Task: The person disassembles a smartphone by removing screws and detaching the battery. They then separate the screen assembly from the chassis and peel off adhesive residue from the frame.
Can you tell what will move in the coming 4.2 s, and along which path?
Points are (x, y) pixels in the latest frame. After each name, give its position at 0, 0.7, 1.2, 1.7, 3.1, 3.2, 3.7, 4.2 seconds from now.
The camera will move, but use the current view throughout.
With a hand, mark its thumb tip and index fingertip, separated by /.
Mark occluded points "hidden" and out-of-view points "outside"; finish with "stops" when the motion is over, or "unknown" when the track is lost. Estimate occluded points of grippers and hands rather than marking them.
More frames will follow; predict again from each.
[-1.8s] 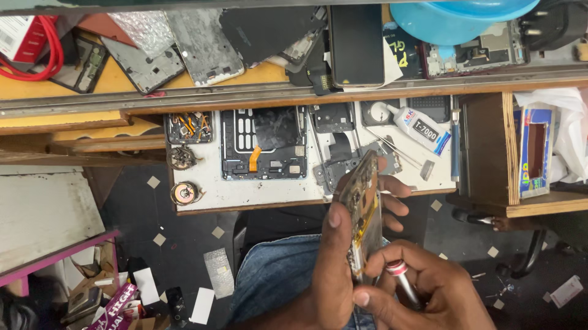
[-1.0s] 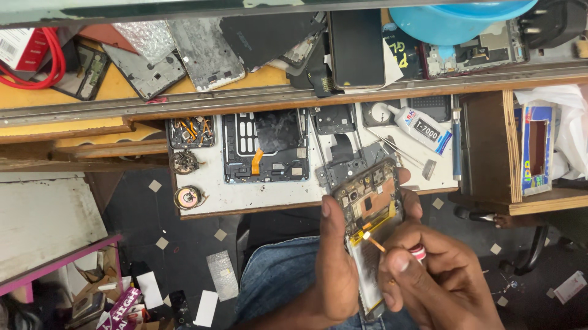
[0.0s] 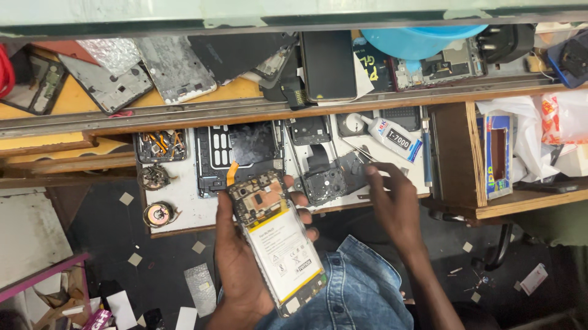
opened smartphone chassis: (277, 241) (277, 241) (276, 241) (275, 243) (346, 268) (348, 270) (353, 268) (350, 272)
silver screwdriver with red cap: hidden hidden (355, 158) (352, 140) (463, 272) (460, 266) (480, 234) (489, 246)
white battery with yellow edges: (285, 254) (283, 251) (281, 251) (280, 253) (348, 284) (350, 288) (354, 292) (355, 302)
black motherboard cover: (323, 181) (325, 183) (325, 182) (314, 155) (308, 150) stops
small orange flex cable: (363, 161) hidden hidden hidden (346, 173) stops
left hand: (216, 196)/(289, 182) (226, 200)/(285, 186) (225, 199)/(284, 187) (221, 199)/(282, 187) (290, 203)/(387, 198) (285, 208)/(373, 193) (293, 205)/(380, 199) (371, 259)/(378, 229)
right hand: (372, 171)/(372, 169) (337, 158)/(345, 160) (344, 159)/(344, 159) (337, 135)/(342, 136) (466, 213)/(446, 210) (474, 233)/(469, 209) (482, 230)/(474, 228) (492, 235)/(479, 239)

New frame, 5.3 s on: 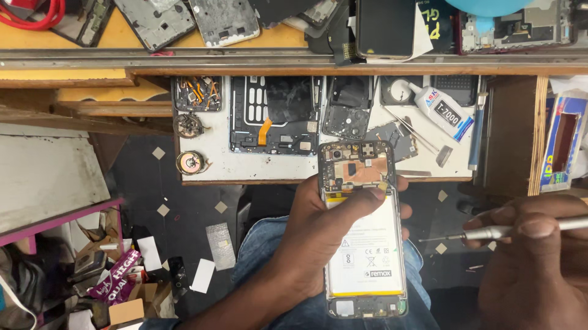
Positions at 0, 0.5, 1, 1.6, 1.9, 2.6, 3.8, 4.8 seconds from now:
opened smartphone chassis: (362, 227) (358, 219) (356, 219) (359, 214) (355, 212) (353, 209) (335, 190) (334, 191)
silver screwdriver with red cap: (524, 230) (516, 268) (516, 276) (492, 259) (506, 299) (466, 248) (436, 272) (514, 247)
white battery with yellow edges: (364, 246) (361, 237) (360, 236) (364, 231) (361, 228) (360, 225) (357, 212) (348, 206)
black loudspeaker cover with silver patch: (367, 307) (368, 296) (367, 295) (376, 291) (374, 284) (376, 282) (371, 258) (370, 256)
small piece of yellow tape: (383, 186) (373, 176) (370, 173) (366, 166) (360, 164) (355, 161) (341, 150) (332, 145)
left hand: (377, 196)/(392, 176) (370, 185)/(381, 165) (365, 182)/(380, 163) (361, 177)/(377, 155) (359, 173)/(374, 156) (352, 170)/(368, 154) (344, 162)/(352, 142) (332, 153)/(339, 131)
right hand: (540, 224)/(520, 235) (507, 244)/(501, 245) (511, 254)/(495, 266) (512, 242)/(525, 236) (503, 277)/(480, 270) (480, 236)/(486, 221) (380, 273)/(415, 234) (532, 235)/(550, 215)

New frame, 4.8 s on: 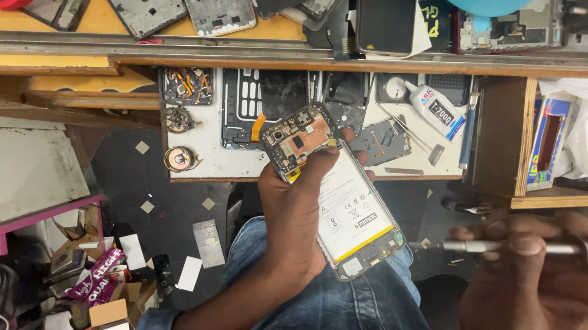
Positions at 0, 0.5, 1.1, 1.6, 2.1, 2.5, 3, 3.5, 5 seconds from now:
opened smartphone chassis: (333, 191) (332, 193) (332, 194) (329, 189) (348, 200) (353, 201) (349, 214) (302, 207) (339, 202)
silver screwdriver with red cap: (510, 247) (501, 252) (491, 241) (459, 234) (469, 214) (444, 231) (418, 249) hidden (395, 235)
white battery with yellow edges: (347, 206) (348, 210) (349, 210) (347, 207) (361, 216) (361, 216) (353, 231) (310, 222) (345, 218)
black loudspeaker cover with silver patch: (369, 257) (371, 260) (373, 260) (373, 253) (363, 247) (356, 256) (373, 241) (397, 145) (387, 139)
small piece of yellow tape: (332, 143) (331, 146) (332, 146) (328, 143) (353, 154) (370, 160) hidden hidden (354, 162)
left hand: (332, 152)/(338, 129) (331, 154)/(336, 134) (332, 156)/(339, 136) (330, 152)/(336, 135) (354, 161)/(361, 144) (368, 169)/(383, 155) (363, 184)/(371, 165) (311, 175)/(322, 165) (301, 135)/(357, 142)
right hand: (529, 235)/(544, 214) (520, 237)/(502, 246) (507, 226)/(522, 230) (459, 225)/(487, 221) (462, 201)/(498, 203) (384, 265)/(363, 233) (379, 258)/(389, 253) (401, 167)/(399, 163) (377, 240)/(368, 221)

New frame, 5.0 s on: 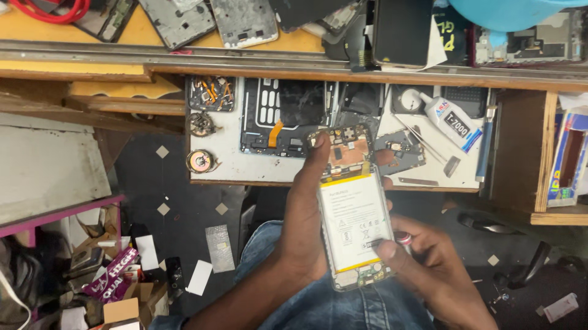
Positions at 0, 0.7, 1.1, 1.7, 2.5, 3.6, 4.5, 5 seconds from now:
opened smartphone chassis: (349, 207) (360, 211) (372, 231) (374, 247) (389, 276) (364, 250) (354, 249) (374, 261)
silver screwdriver with red cap: (406, 246) (498, 257) (529, 234) (525, 237) (528, 265) (587, 263) (491, 190) (541, 248)
white battery with yellow edges: (355, 223) (363, 231) (371, 253) (370, 270) (380, 296) (360, 273) (349, 269) (372, 284)
small piece of yellow tape: (366, 168) (381, 175) (398, 199) (406, 222) hidden (511, 241) (477, 198) (461, 178)
left hand: (315, 140)/(369, 149) (323, 141)/(387, 149) (359, 169)/(408, 172) (370, 189)/(416, 200) (374, 209)/(435, 232) (318, 169)/(401, 196) (323, 168)/(389, 195) (401, 242)/(409, 220)
right hand: (387, 249)/(379, 231) (540, 213)/(516, 206) (547, 234)/(525, 236) (534, 229)/(511, 229) (580, 239)/(555, 224) (525, 236)/(522, 249) (459, 186)/(477, 189) (556, 238)/outside

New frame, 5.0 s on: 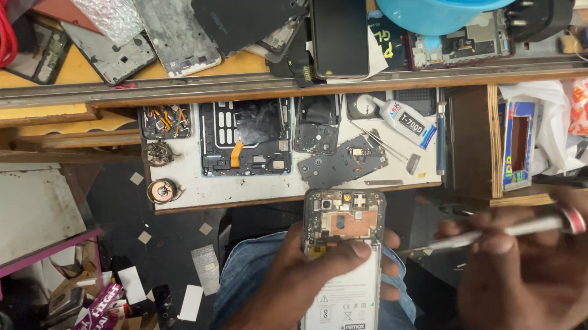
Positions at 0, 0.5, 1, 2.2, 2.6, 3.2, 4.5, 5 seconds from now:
opened smartphone chassis: (343, 270) (348, 285) (357, 291) (337, 242) (340, 249) (340, 256) (355, 292) (359, 292)
silver screwdriver with red cap: (492, 236) (491, 258) (476, 245) (460, 284) (476, 248) (471, 270) (423, 205) (441, 239)
white battery with yellow edges: (343, 293) (355, 312) (353, 299) (342, 267) (345, 274) (345, 281) (354, 315) (357, 313)
left hand: (364, 249)/(373, 223) (382, 267)/(387, 247) (400, 306)/(402, 259) (274, 176)/(361, 176) (272, 177)/(368, 188) (272, 187)/(374, 187) (322, 225)/(375, 236) (329, 222)/(364, 215)
right hand: (501, 225)/(546, 196) (495, 246)/(488, 247) (502, 231)/(520, 171) (493, 236)/(475, 222) (481, 236)/(474, 245) (457, 249)/(447, 232) (409, 204)/(428, 143) (404, 219)/(448, 171)

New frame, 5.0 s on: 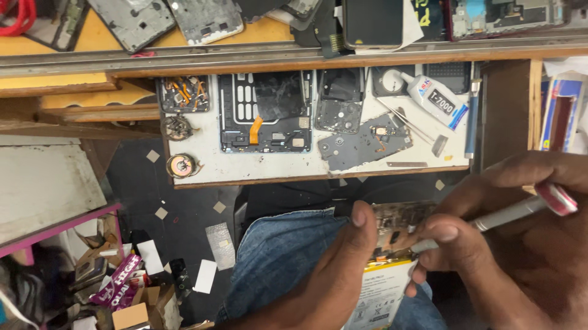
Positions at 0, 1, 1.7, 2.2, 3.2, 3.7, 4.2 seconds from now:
opened smartphone chassis: (382, 275) (389, 282) (389, 282) (383, 275) (394, 277) (407, 282) (397, 277)
silver screwdriver with red cap: (482, 225) (452, 206) (444, 205) (447, 211) (491, 321) (500, 328) hidden
white battery with yellow edges: (379, 296) (387, 304) (383, 304) (390, 308) (418, 323) (422, 329) hidden
left hand: (355, 203)/(387, 198) (366, 220)/(412, 249) (368, 216)/(413, 236) (392, 220)/(434, 243) (425, 264)/(439, 246) (420, 272)/(448, 250) (420, 256)/(449, 228)
right hand: (440, 202)/(496, 151) (439, 194)/(462, 164) (430, 194)/(445, 164) (436, 189)/(445, 161) (453, 322)/(451, 294) outside/(437, 320) (467, 299)/(464, 286)

